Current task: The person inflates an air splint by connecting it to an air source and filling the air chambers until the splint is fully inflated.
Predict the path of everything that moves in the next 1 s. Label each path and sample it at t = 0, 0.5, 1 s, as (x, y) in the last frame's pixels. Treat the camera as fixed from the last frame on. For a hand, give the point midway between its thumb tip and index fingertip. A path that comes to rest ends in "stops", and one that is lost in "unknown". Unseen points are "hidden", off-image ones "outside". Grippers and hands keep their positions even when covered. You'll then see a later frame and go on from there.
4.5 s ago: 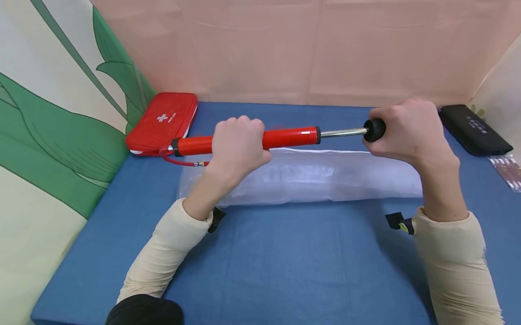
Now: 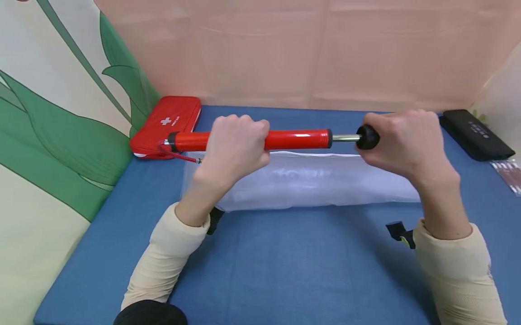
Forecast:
red hand air pump: (260, 140) (271, 147) (261, 138)
left hand: (258, 145) (267, 151) (258, 142)
right hand: (358, 140) (343, 149) (360, 139)

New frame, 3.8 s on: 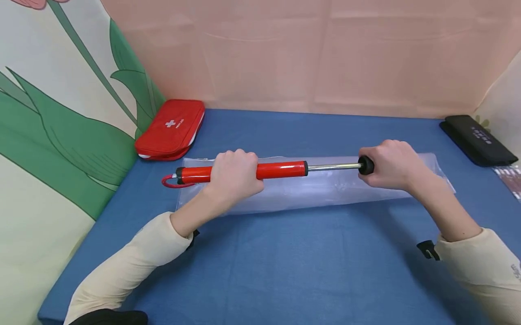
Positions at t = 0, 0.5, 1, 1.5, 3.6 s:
red hand air pump: (252, 172) (268, 173) (255, 163) (267, 173) (254, 168)
left hand: (252, 178) (268, 180) (256, 169) (269, 180) (255, 177)
right hand: (358, 172) (328, 175) (357, 168) (325, 177) (359, 168)

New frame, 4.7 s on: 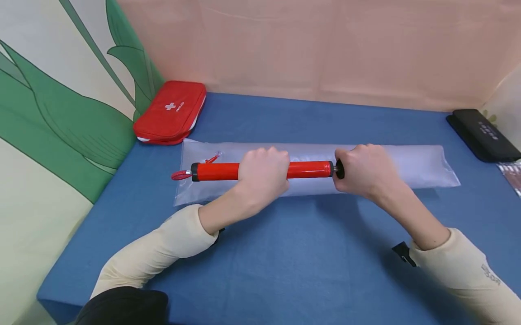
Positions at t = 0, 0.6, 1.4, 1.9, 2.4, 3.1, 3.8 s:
red hand air pump: (272, 171) (248, 158) (254, 157) (272, 170) (254, 160) (247, 171) hidden
left hand: (272, 176) (255, 165) (258, 165) (281, 175) (260, 164) (261, 164) unknown
right hand: (340, 171) (361, 161) (359, 159) (327, 169) (361, 172) (342, 161) unknown

